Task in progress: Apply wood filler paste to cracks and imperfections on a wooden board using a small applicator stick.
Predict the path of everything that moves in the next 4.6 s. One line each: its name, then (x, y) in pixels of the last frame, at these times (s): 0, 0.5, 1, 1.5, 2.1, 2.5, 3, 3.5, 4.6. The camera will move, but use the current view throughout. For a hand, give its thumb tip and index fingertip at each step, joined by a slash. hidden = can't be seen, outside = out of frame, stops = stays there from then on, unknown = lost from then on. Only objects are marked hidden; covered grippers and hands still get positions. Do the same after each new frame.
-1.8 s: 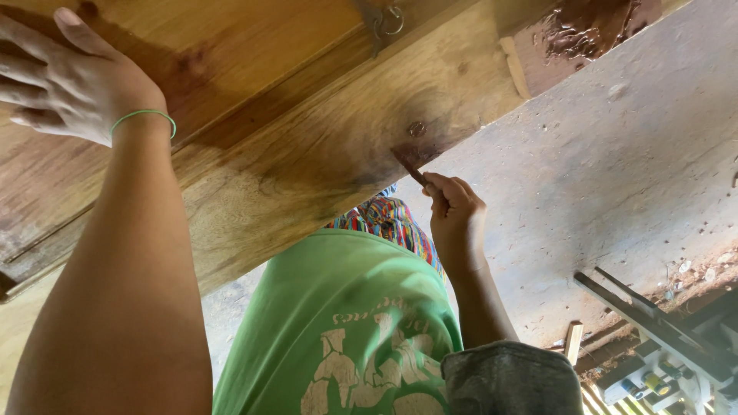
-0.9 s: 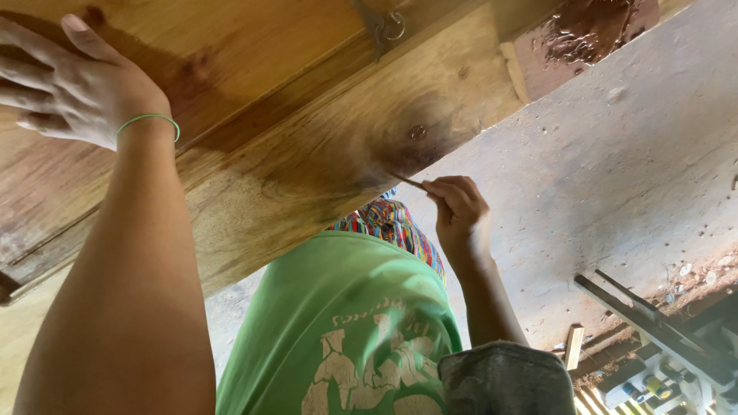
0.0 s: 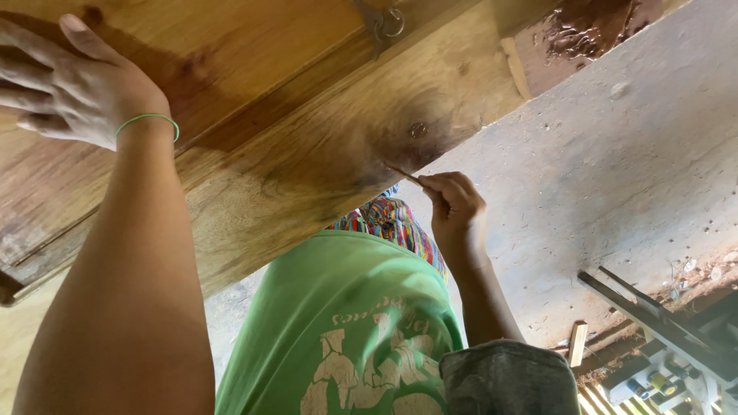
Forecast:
thin wooden applicator stick: (417, 181) (451, 155) (464, 148) (484, 144) (481, 153) (488, 147) (492, 148) (495, 132) (487, 134)
left hand: (61, 21)/outside (57, 18)/outside (58, 14)/outside outside outside outside/(24, 21) outside outside/(0, 15) outside/(12, 26)
right hand: (432, 184)/(427, 180) (458, 163)/(457, 154) (468, 164)/(475, 145) (487, 157)/(492, 142) (492, 165)/(491, 153) (495, 161)/(489, 147) (503, 162)/(499, 152) (512, 139)/(505, 135) (513, 132)/(502, 127)

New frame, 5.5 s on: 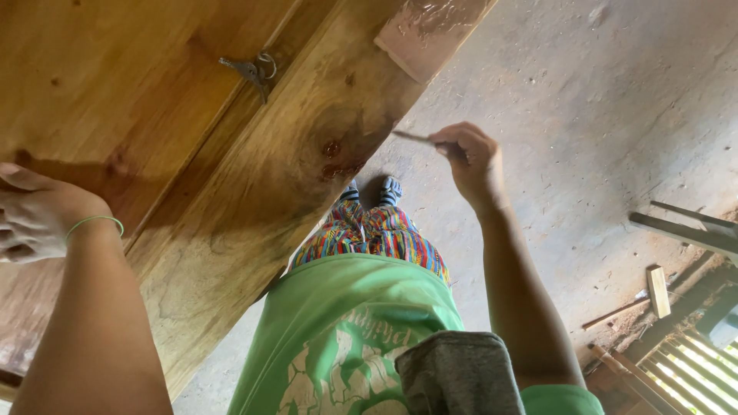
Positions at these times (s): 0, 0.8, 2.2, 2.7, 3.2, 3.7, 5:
thin wooden applicator stick: (424, 141) (421, 143) (407, 136) (408, 145) (404, 148) (424, 143) (416, 154)
left hand: (0, 167)/(7, 186) (3, 169)/outside outside outside outside stops
right hand: (439, 142)/(433, 139) (445, 139)/(431, 142) (412, 144)/(412, 137) (416, 148)/(412, 143) (430, 144)/(418, 142) (435, 147)/(429, 144) (422, 162)/(422, 155)

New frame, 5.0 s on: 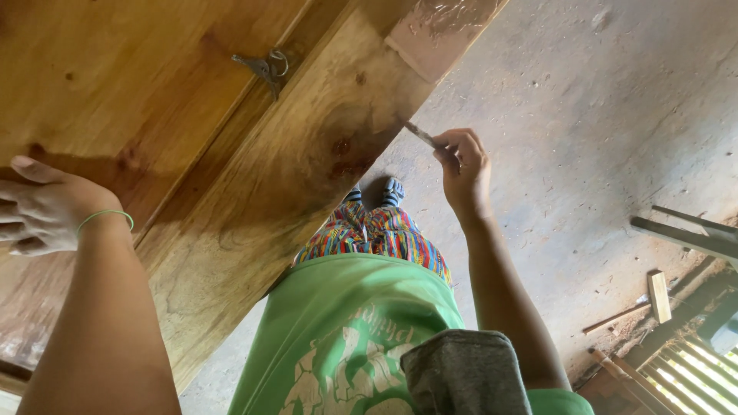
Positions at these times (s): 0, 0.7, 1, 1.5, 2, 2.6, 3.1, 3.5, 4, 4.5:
thin wooden applicator stick: (431, 142) (415, 138) (407, 122) (437, 123) (431, 134) (402, 127) (390, 142) (372, 179) (356, 194) (345, 187)
left hand: (14, 161)/outside outside outside outside outside outside outside unknown
right hand: (438, 151)/(437, 143) (421, 148)/(423, 141) (410, 137)/(414, 128) (442, 130)/(441, 124) (442, 137)/(437, 137) (405, 138)/(407, 130) (396, 150)/(396, 141) (380, 181)/(377, 173) (362, 194)/(359, 187) (351, 184)/(350, 178)

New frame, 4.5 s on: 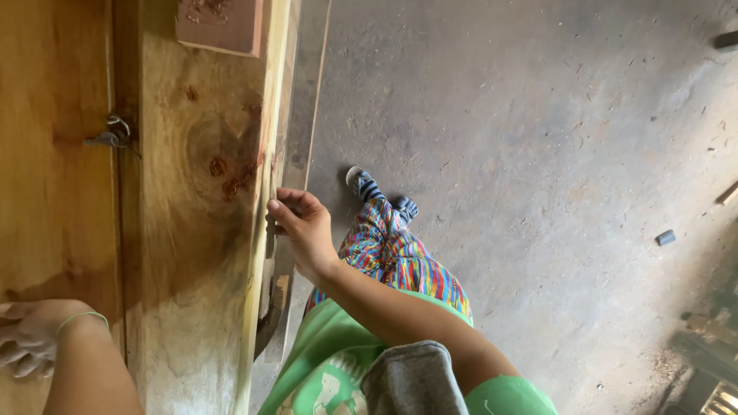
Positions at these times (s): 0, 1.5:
thin wooden applicator stick: (272, 210) (263, 244)
left hand: (0, 317)/outside outside
right hand: (274, 205)/(275, 196) (261, 232)/(261, 227)

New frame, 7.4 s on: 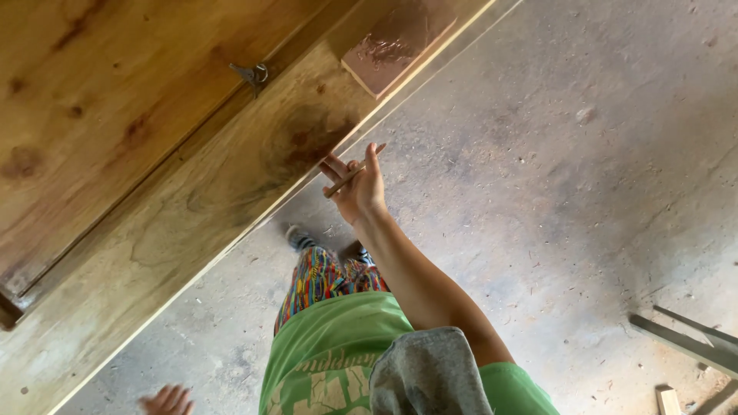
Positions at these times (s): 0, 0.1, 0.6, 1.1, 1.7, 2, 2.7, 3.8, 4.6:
thin wooden applicator stick: (354, 172) (357, 171) (408, 96) (417, 75) (414, 71) (411, 64) (406, 68) (340, 154) (339, 146)
right hand: (374, 147)/(354, 171) (370, 151)/(357, 171) (415, 109)/(417, 106) (426, 86)/(423, 74) (424, 83)/(418, 76) (423, 75)/(419, 70) (413, 79)/(406, 77) (345, 151)/(339, 146) (338, 143)/(339, 141)

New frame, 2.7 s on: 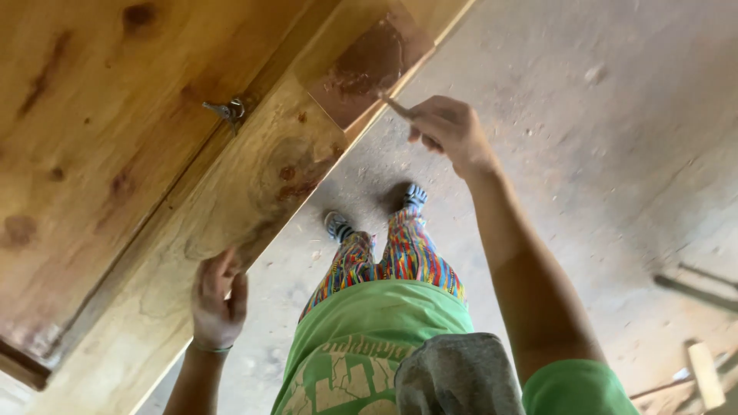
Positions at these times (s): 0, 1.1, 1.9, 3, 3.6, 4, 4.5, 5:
thin wooden applicator stick: (407, 113) (342, 205) (340, 194) (352, 189) (342, 184) (330, 189) stops
left hand: (244, 273)/(231, 248) (246, 262)/(235, 233) (255, 235)/(246, 206) (245, 238)/(229, 212) (244, 238)/(229, 212) (244, 243)/(228, 217) (248, 246)/(229, 222) (254, 248)/(234, 224)
right hand: (417, 125)/(409, 122) (347, 203)/(340, 195) (339, 194)/(339, 188) (351, 193)/(344, 182) (343, 184)/(336, 175) (337, 186)/(326, 179) (331, 189)/(326, 178) (321, 198)/(325, 185)

